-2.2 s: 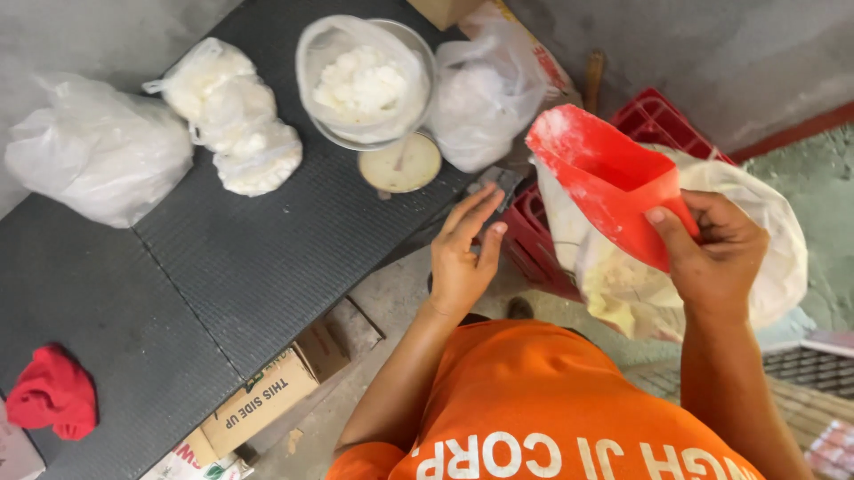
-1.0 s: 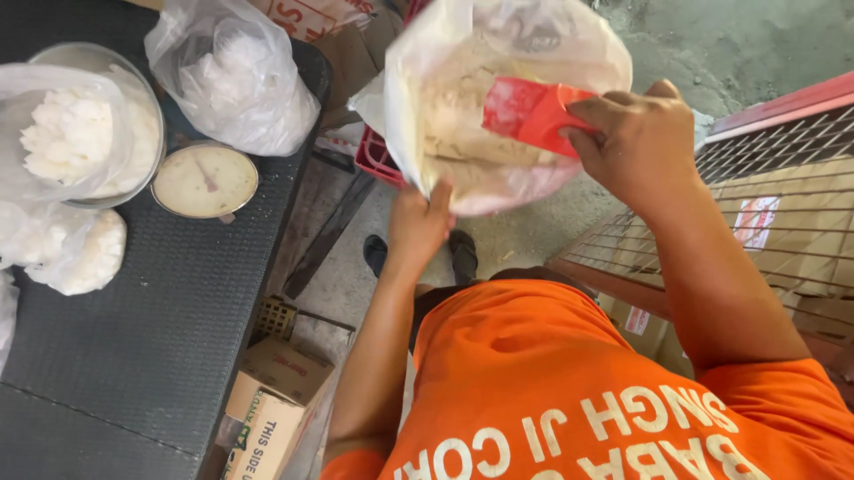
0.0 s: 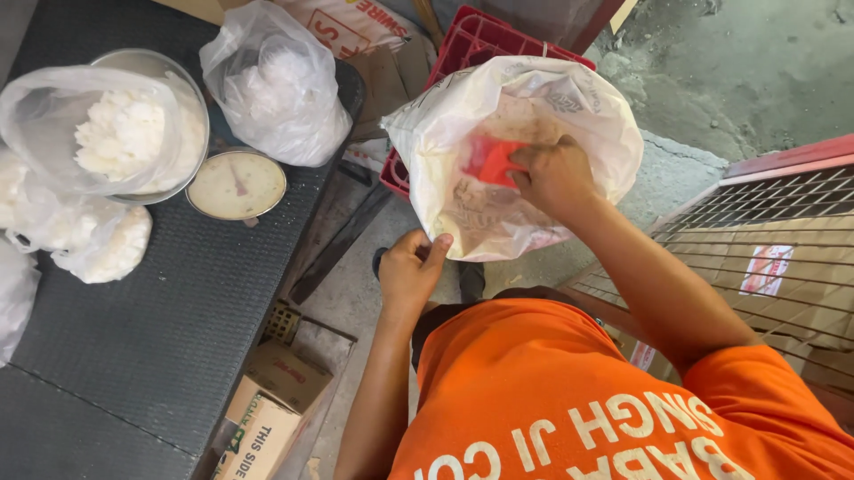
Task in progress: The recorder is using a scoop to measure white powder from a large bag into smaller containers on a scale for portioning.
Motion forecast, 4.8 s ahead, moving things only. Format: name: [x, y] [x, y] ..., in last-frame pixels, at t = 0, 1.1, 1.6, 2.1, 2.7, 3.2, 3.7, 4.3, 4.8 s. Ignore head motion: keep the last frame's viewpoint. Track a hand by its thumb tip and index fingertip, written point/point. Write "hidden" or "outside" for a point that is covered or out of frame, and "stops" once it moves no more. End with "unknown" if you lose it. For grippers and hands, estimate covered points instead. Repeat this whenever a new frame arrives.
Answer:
red plastic scoop: [496, 160] [498, 153] [541, 185] [425, 163] [160, 117] [74, 128] [54, 142] [52, 127] [181, 118]
left hand: [450, 238]/[433, 254] [431, 227]/[406, 201] [420, 215]/[401, 194] [316, 220]/[295, 198] [134, 242]/[95, 222] [114, 224]/[52, 189] [122, 211]/[57, 185] [120, 223]/[45, 196] [160, 229]/[80, 204]
right hand: [512, 172]/[517, 162] [518, 165]/[524, 149] [586, 198]/[597, 181] [478, 167]/[479, 143] [205, 107]/[198, 85] [88, 116]/[79, 82] [75, 149]/[66, 120] [86, 139]/[75, 112] [224, 104]/[224, 88]

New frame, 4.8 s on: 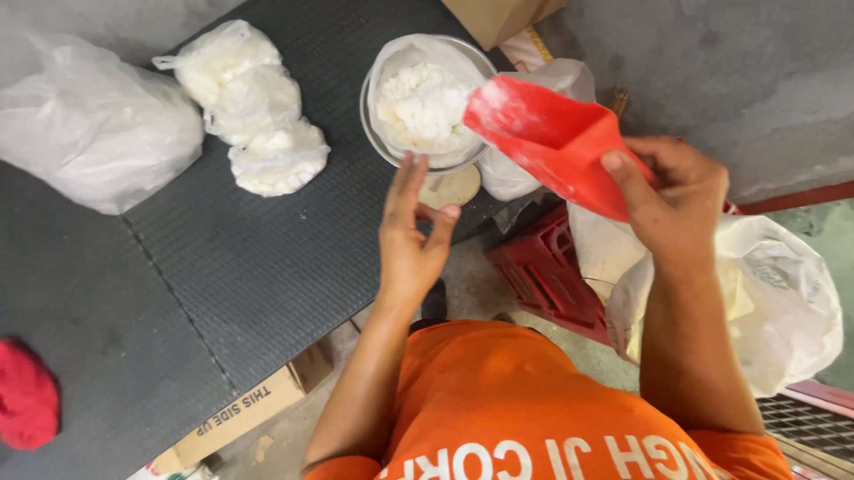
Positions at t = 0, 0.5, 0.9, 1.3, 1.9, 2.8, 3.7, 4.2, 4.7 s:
red plastic scoop: [554, 143] [717, 240] [806, 333] [719, 321] [679, 307] [742, 343] [586, 191] [474, 92] [626, 173]
left hand: [453, 208]/[422, 156] [581, 251]/[573, 201] [645, 290]/[651, 246] [653, 346]/[658, 303] [650, 336]/[646, 294] [642, 323]/[637, 279] [488, 244]/[468, 198] [452, 189]/[439, 160] [474, 196]/[476, 160]
right hand: [612, 159]/[619, 147] [785, 278]/[788, 270] outside [729, 336]/[745, 333] [694, 321]/[699, 318] [786, 378]/[805, 367] [647, 200]/[669, 177] [498, 111]/[509, 89] [689, 198]/[697, 184]

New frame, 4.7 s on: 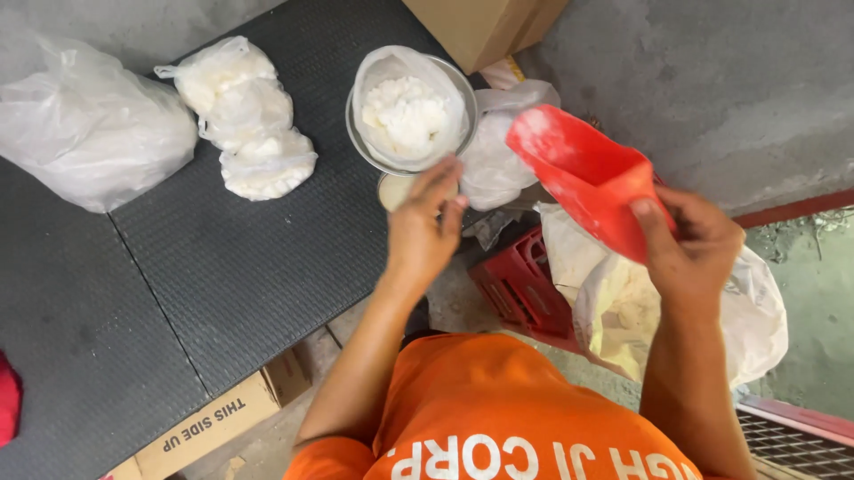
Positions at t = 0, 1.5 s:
red plastic scoop: [587, 179] [638, 304]
left hand: [452, 195]/[455, 162] [596, 321]/[602, 286]
right hand: [640, 200]/[648, 188] [653, 315]/[664, 314]

